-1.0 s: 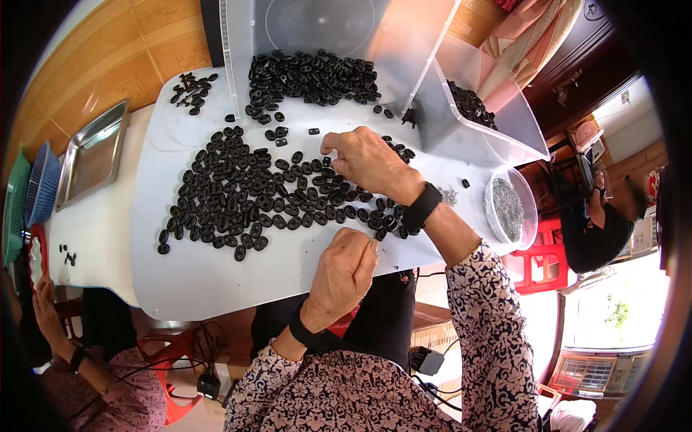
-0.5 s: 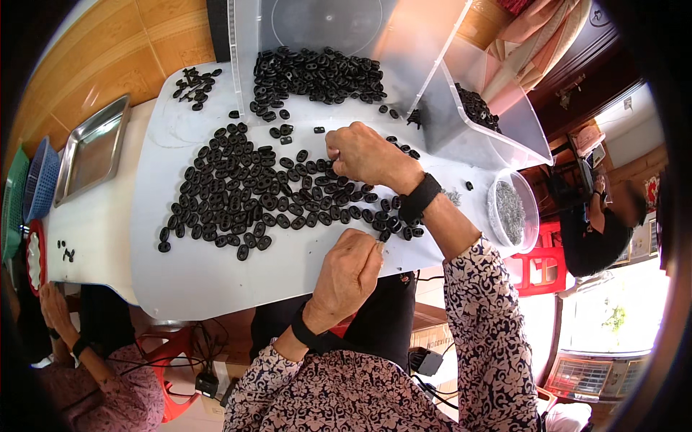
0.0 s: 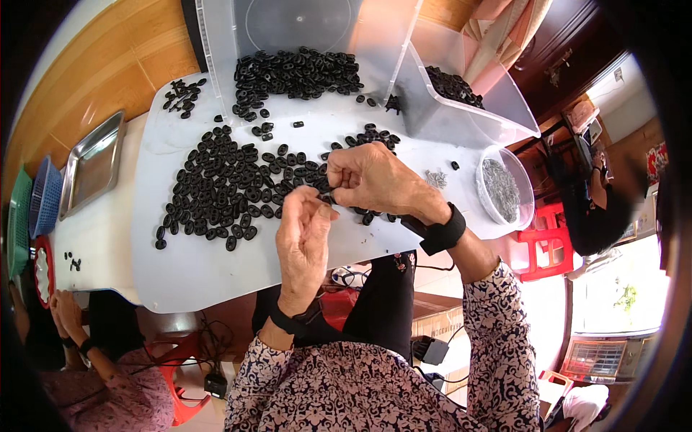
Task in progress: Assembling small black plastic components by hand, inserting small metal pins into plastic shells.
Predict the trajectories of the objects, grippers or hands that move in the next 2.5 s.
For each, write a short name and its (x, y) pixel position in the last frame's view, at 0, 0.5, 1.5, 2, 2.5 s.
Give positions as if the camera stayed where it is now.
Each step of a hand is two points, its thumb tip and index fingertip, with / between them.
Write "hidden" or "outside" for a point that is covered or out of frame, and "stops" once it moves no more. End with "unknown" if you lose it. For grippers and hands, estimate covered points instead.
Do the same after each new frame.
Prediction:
small black oval plastic shell: (325, 198) (355, 223) (358, 230) stops
left hand: (332, 208)/(327, 200) (349, 223)/(353, 219) (352, 233)/(354, 231) stops
right hand: (344, 191)/(347, 185) (369, 216)/(364, 215) (366, 223)/(366, 201) (359, 226)/(358, 220) (364, 216)/(362, 223)

